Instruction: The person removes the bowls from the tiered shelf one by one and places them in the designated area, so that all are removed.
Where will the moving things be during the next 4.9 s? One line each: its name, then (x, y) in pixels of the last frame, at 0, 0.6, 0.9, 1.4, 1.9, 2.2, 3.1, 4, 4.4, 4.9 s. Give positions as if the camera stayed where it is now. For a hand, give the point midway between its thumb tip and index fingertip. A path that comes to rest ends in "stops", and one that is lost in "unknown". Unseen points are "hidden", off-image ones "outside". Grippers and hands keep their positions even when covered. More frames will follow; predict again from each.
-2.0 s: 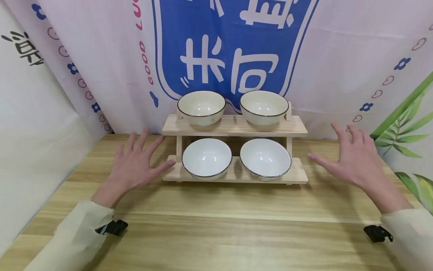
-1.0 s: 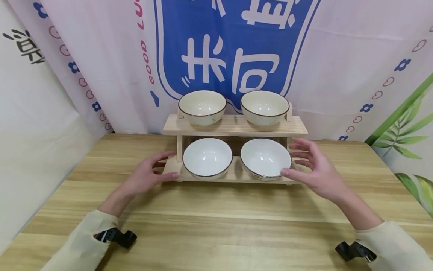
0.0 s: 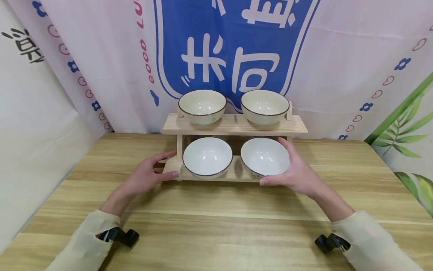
white bowl with dark rim: (265, 158) (265, 158) (265, 158) (265, 159) (268, 160) (269, 164) (256, 187) (229, 206) (220, 209) (211, 210)
right hand: (264, 156) (263, 156) (262, 156) (263, 157) (266, 158) (267, 163) (254, 186) (228, 203) (219, 206) (211, 207)

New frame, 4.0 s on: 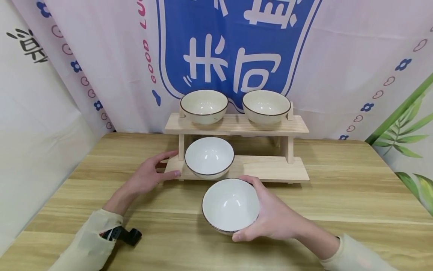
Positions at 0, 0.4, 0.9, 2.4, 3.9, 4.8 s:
white bowl with dark rim: (231, 205) (222, 208) (213, 209) (194, 210) stops
right hand: (230, 203) (221, 206) (212, 207) (195, 208) (220, 177) (219, 159)

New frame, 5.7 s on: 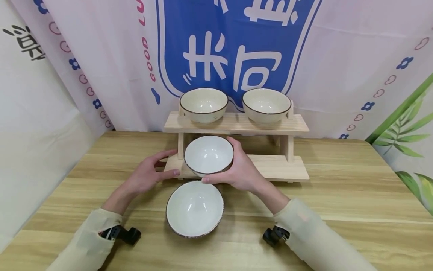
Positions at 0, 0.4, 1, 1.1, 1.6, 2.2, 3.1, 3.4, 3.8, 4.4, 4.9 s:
white bowl with dark rim: (209, 156) (208, 155) (208, 155) (208, 156) (210, 156) (216, 159) (239, 167) (244, 170) (250, 180) (253, 192) (255, 202)
right hand: (210, 155) (209, 153) (207, 153) (207, 153) (209, 154) (216, 157) (237, 166) (243, 170) (249, 179) (254, 191) (255, 200)

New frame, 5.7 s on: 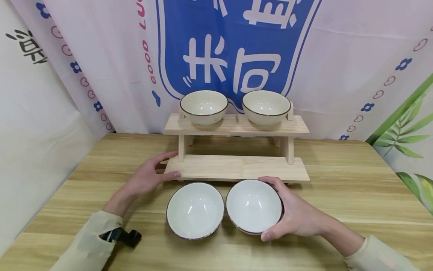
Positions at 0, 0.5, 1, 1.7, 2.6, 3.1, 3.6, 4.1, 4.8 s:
cream bowl with brown rim: (267, 108) (267, 108) (267, 108) (267, 108) (267, 108) (266, 107) (266, 107) (266, 107) (281, 119)
right hand: (254, 205) (252, 207) (254, 196) (284, 128) (275, 107) (264, 105) (265, 102) (264, 103) (279, 115)

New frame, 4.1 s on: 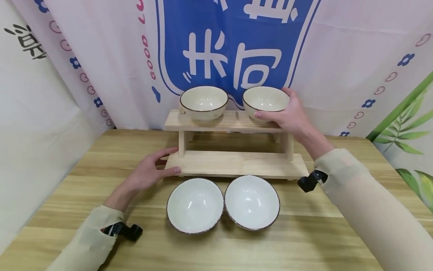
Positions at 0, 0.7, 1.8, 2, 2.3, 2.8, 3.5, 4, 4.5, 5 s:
cream bowl with brown rim: (267, 103) (282, 116) (307, 159) (310, 168) (312, 181) (312, 196) (311, 205) (310, 206) (309, 206) (306, 207)
right hand: (264, 99) (279, 112) (306, 159) (308, 168) (311, 181) (313, 195) (311, 202) (311, 205) (311, 204) (308, 177)

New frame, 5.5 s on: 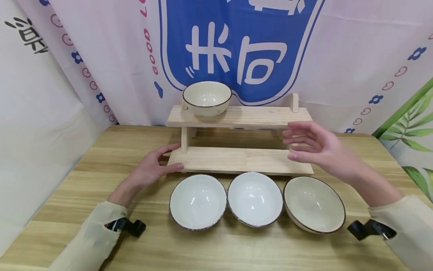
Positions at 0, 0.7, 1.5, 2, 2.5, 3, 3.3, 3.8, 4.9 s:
cream bowl with brown rim: (207, 99) (207, 99) (207, 99) (206, 99) (206, 99) (216, 102) (229, 106) (273, 115) (359, 176)
right hand: (282, 140) (243, 110) (218, 98) (208, 94) (206, 94) (215, 99) (228, 103) (270, 112) (358, 175)

